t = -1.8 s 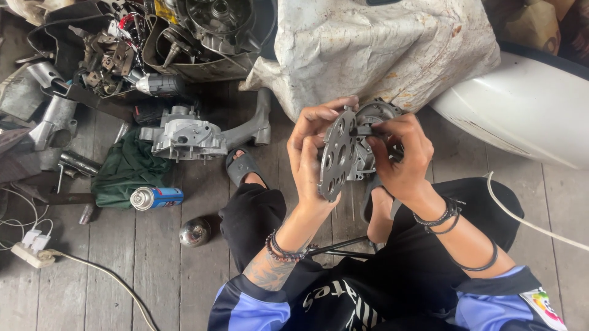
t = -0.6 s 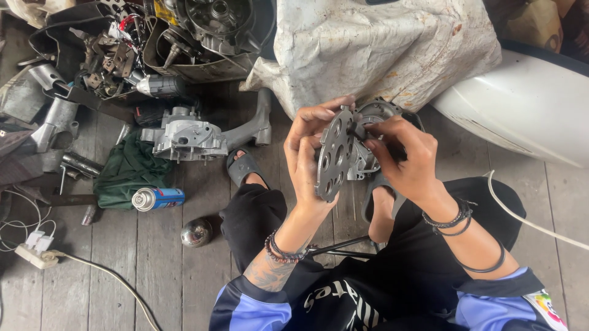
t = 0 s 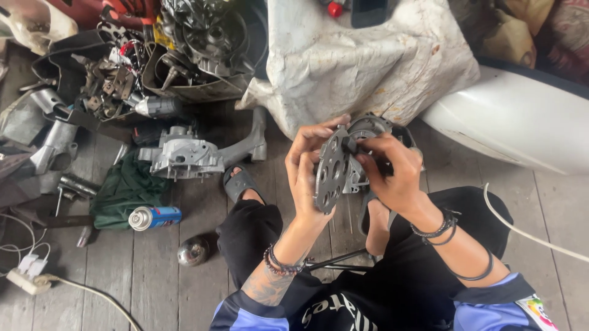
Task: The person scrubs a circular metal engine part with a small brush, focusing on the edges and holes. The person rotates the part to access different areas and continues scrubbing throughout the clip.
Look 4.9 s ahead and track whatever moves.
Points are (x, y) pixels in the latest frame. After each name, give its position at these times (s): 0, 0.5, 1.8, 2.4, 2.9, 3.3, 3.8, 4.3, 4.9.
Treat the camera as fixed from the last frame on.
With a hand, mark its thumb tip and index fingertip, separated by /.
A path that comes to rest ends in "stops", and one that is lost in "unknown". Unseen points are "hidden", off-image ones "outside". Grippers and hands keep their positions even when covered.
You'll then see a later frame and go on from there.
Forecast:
round metal engine plate with holes: (331, 170) (324, 170) (318, 162) (321, 167) (323, 166) (322, 168) (328, 169) stops
slim dark scrubbing tool with gray-blue handle: (366, 151) (361, 158) (361, 155) (365, 151) (365, 151) (362, 157) (366, 158) (369, 166) (374, 163)
left hand: (320, 151)/(333, 138) (315, 154)/(326, 137) (310, 150)/(318, 129) (313, 154)/(323, 135) (315, 154)/(325, 133) (315, 156)/(326, 136) (318, 153)/(331, 135) stops
right hand: (359, 149)/(359, 143) (355, 156)/(353, 150) (349, 152)/(348, 145) (354, 155)/(350, 149) (353, 153)/(351, 146) (354, 157)/(351, 150) (350, 159)/(355, 147) (351, 172)/(359, 159) (355, 163)/(366, 155)

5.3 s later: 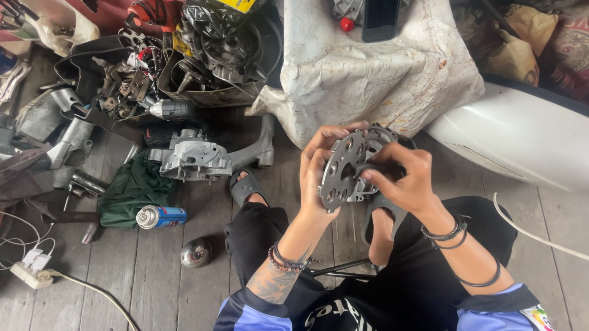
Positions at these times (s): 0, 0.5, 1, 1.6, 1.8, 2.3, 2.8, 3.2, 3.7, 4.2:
slim dark scrubbing tool with gray-blue handle: (380, 169) (373, 178) (379, 171) (379, 171) (371, 181) (375, 170) (378, 169) (379, 168) (378, 169) (374, 176)
right hand: (361, 169)/(373, 162) (354, 176)/(366, 172) (356, 167)/(369, 164) (358, 170)/(369, 167) (351, 182)/(362, 177) (358, 171)/(369, 167) (361, 168)/(371, 165) (361, 166)/(372, 162) (361, 167)/(370, 164) (354, 177)/(365, 172)

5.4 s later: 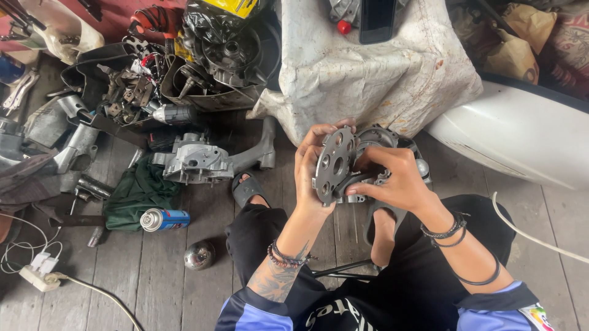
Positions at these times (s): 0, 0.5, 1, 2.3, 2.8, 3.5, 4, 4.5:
round metal engine plate with holes: (335, 165) (338, 167) (341, 166) (311, 148) (303, 151) (307, 147) (312, 145) (330, 142)
slim dark scrubbing tool with gray-blue handle: (366, 175) (369, 167) (372, 164) (348, 148) (344, 152) (342, 158) (343, 158) (362, 148)
left hand: (328, 152)/(336, 134) (332, 155)/(339, 135) (336, 153)/(344, 134) (289, 131)/(312, 106) (286, 124)/(321, 112) (293, 123)/(329, 110) (305, 123)/(339, 110) (312, 122)/(344, 105)
right hand: (343, 192)/(354, 170) (350, 184)/(365, 164) (352, 184)/(366, 163) (318, 161)/(334, 147) (311, 168)/(332, 152) (309, 171)/(334, 152) (311, 172)/(338, 156) (336, 157)/(354, 145)

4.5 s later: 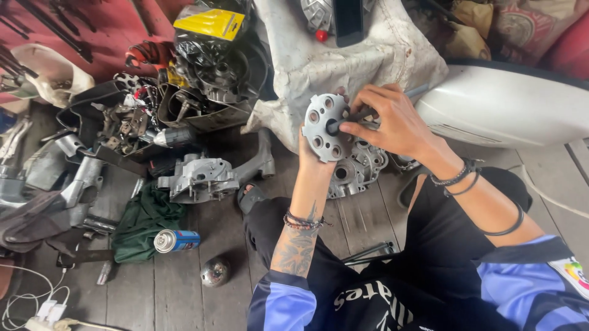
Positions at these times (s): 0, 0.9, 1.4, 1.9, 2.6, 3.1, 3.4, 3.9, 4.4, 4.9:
round metal engine plate with holes: (329, 127) (334, 127) (328, 126) (329, 131) (341, 132) (344, 130) (344, 131) stops
slim dark scrubbing tool with gray-blue handle: (361, 115) (378, 108) (475, 172) (407, 134) (367, 111) (352, 136) (350, 143) (356, 137) (356, 137) (354, 142)
left hand: (310, 111)/(335, 93) (320, 108)/(347, 92) (314, 107)/(342, 92) (317, 108)/(342, 96) (329, 105)/(338, 96) (336, 112)/(348, 101) (339, 109)/(349, 100) (346, 108)/(352, 101) stops
right hand: (340, 126)/(353, 115) (353, 123)/(369, 113) (330, 205)/(366, 176) unknown

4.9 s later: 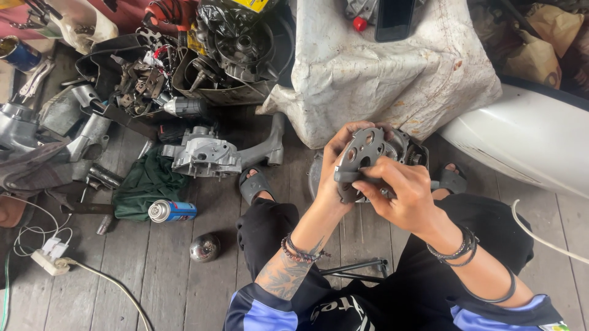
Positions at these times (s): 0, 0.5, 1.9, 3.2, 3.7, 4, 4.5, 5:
slim dark scrubbing tool with gray-blue handle: (364, 177) (369, 170) (391, 153) (388, 153) stops
right hand: (358, 178)/(366, 177) (361, 173)/(369, 171) (373, 152)/(383, 148) (374, 154)/(379, 159) (374, 155)/(378, 162) (375, 155)/(380, 163) stops

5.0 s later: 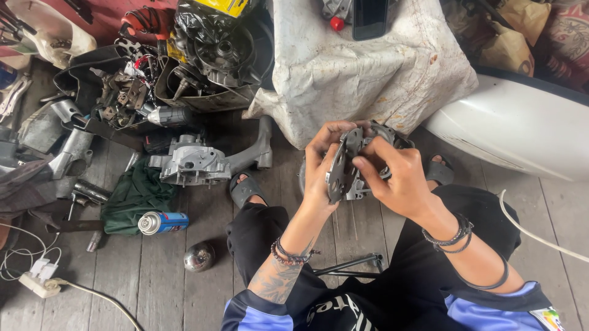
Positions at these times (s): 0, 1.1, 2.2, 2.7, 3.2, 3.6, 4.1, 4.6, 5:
slim dark scrubbing tool with gray-blue handle: (369, 154) (375, 154) (360, 167) (369, 161) (361, 170) (362, 169) (363, 164) (359, 176) (363, 166)
left hand: (344, 143)/(358, 129) (331, 134)/(359, 120) (336, 134)/(356, 117) (341, 137)/(360, 120) (340, 136)/(361, 121) (340, 136)/(360, 121) stops
right hand: (358, 156)/(362, 164) (359, 154)/(367, 157) (349, 163)/(351, 160) (354, 158)/(354, 155) (350, 166)/(349, 164) (351, 166)/(351, 163) (353, 162)/(352, 160) (349, 173)/(350, 170) (352, 163)/(353, 161)

